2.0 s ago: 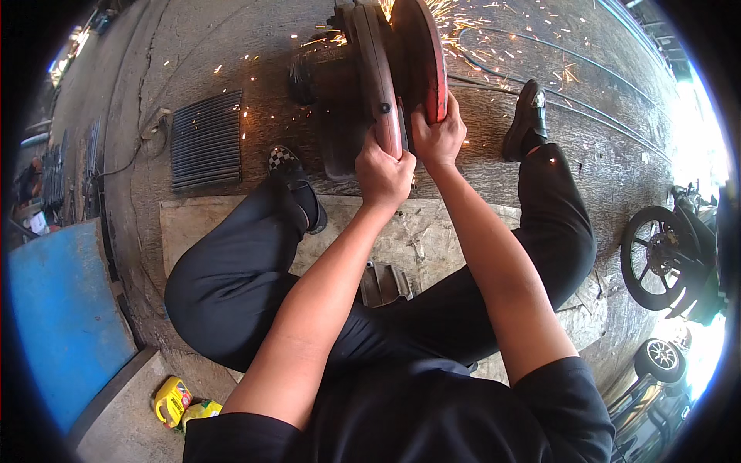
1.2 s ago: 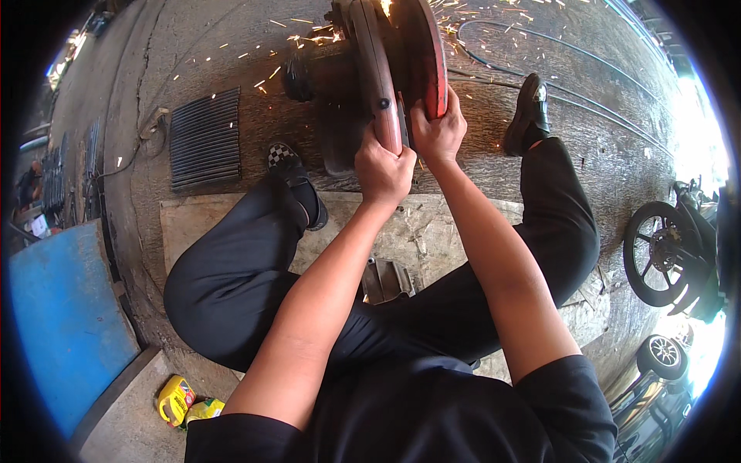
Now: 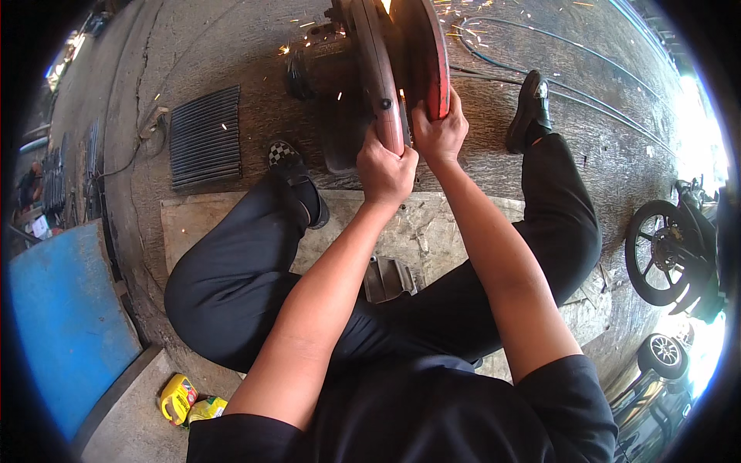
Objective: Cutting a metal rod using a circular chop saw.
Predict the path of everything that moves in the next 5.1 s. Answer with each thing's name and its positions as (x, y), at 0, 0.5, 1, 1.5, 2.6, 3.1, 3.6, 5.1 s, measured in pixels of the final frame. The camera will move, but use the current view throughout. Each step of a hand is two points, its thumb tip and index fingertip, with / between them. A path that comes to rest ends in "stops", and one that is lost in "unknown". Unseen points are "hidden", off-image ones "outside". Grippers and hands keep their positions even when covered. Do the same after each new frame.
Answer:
red circular chop saw: (379, 67) (380, 69) (379, 66) (379, 71) (404, 10) (406, 16) stops
left hand: (405, 145)/(388, 118) (407, 146)/(390, 120) (405, 145)/(385, 118) (402, 152)/(381, 125) outside outside outside outside
right hand: (419, 104)/(443, 83) (418, 105)/(443, 84) (418, 107)/(439, 86) (417, 113)/(439, 91) (385, 182)/(390, 171) (402, 171)/(400, 170) (408, 171)/(402, 166) (397, 170)/(394, 167)

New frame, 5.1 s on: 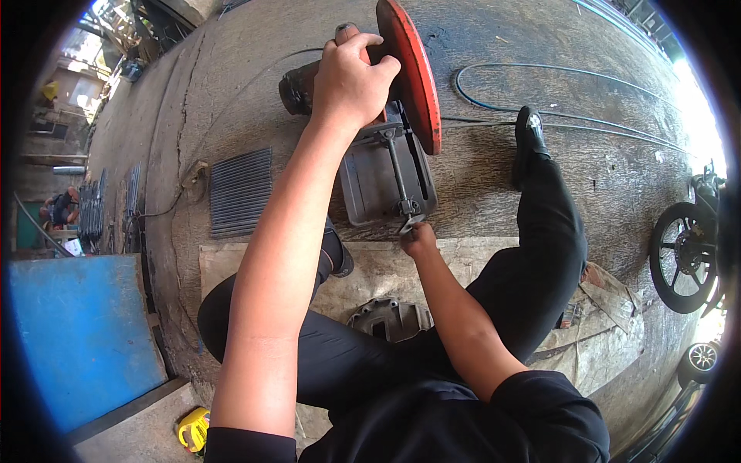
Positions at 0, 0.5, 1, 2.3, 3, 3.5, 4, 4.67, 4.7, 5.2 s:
right hand: (414, 221)/(411, 219) (417, 225)/(418, 224) (412, 222)/(408, 223) (423, 225)/(417, 224) (424, 222)/(416, 223) (426, 219)/(418, 219) (416, 223)/(407, 224) (429, 222)/(421, 222) (429, 222)/(420, 223) (421, 226)/(414, 223)

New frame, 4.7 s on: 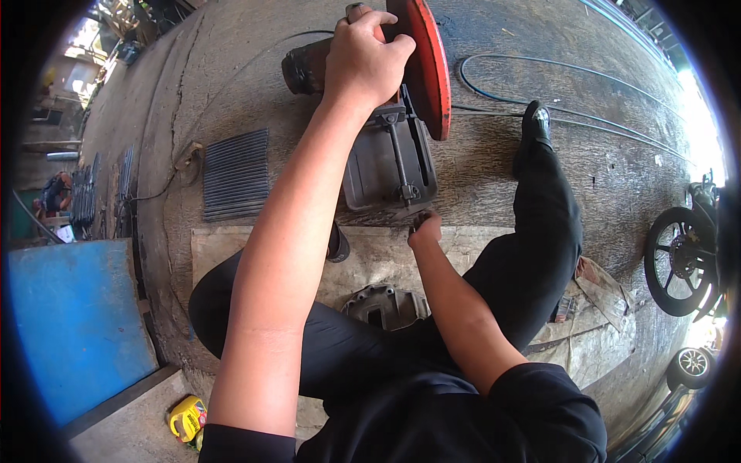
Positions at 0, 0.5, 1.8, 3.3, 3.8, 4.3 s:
short metal rod: hidden hidden hidden hidden (335, 129) (364, 136)
left hand: (400, 38)/(389, 26) (401, 39)/(390, 28) (391, 40)/(384, 26) (391, 42)/(376, 21) (322, 157)/(323, 158) (337, 131)/(344, 140)
right hand: (428, 209)/(419, 210) (421, 212)/(413, 210) (419, 211)/(409, 210) (347, 267)/(345, 261) (361, 251)/(361, 246) (375, 202)/(374, 198)

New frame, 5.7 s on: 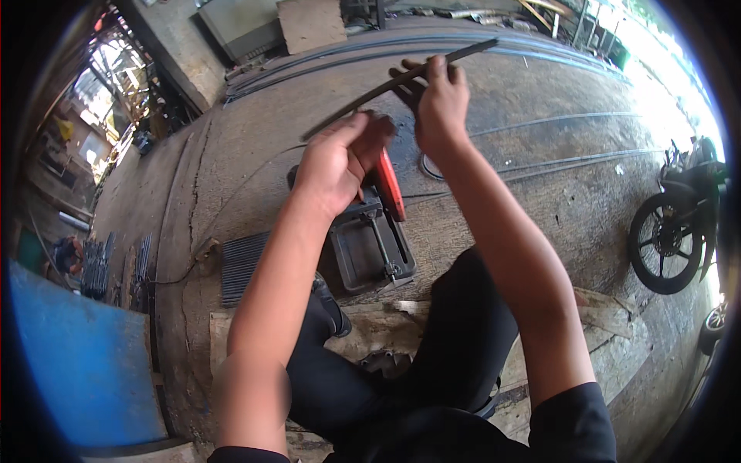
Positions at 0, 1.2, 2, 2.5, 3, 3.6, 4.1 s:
red circular chop saw: (366, 203) (366, 203) (366, 203) (366, 203) (366, 203) (361, 172) (376, 170)
short metal rod: (399, 80) (415, 138) (368, 129) (372, 135) (344, 143) (440, 200) (408, 235)
left hand: (344, 115)/(358, 113) (378, 146)/(380, 128) (311, 138)/(321, 123) (338, 139)/(343, 134) (331, 145)/(337, 136) (335, 160)/(327, 152) (336, 165)/(322, 153)
right hand: (436, 57)/(426, 61) (467, 123)/(456, 121) (406, 116)/(401, 104) (413, 124)/(401, 111) (382, 155)/(378, 146) (437, 195)/(431, 203) (403, 228)/(397, 237)

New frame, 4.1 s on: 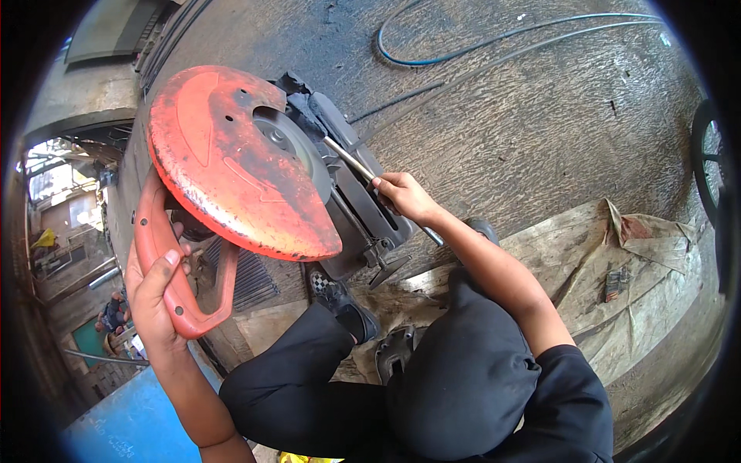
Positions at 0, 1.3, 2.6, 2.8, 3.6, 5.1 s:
short metal rod: (384, 190) (377, 198) (384, 210) (384, 209) (379, 208) (402, 161)
left hand: (169, 251)/(160, 213) (156, 244)/(151, 201) (155, 242)/(153, 203) (155, 239)/(154, 197) (153, 243)/(154, 210) (162, 243)/(155, 196)
right hand: (373, 182)/(371, 193) (369, 199)/(376, 205) (377, 197)/(370, 220) (374, 199)/(367, 218) (367, 200)/(365, 215) (384, 160)/(392, 161)

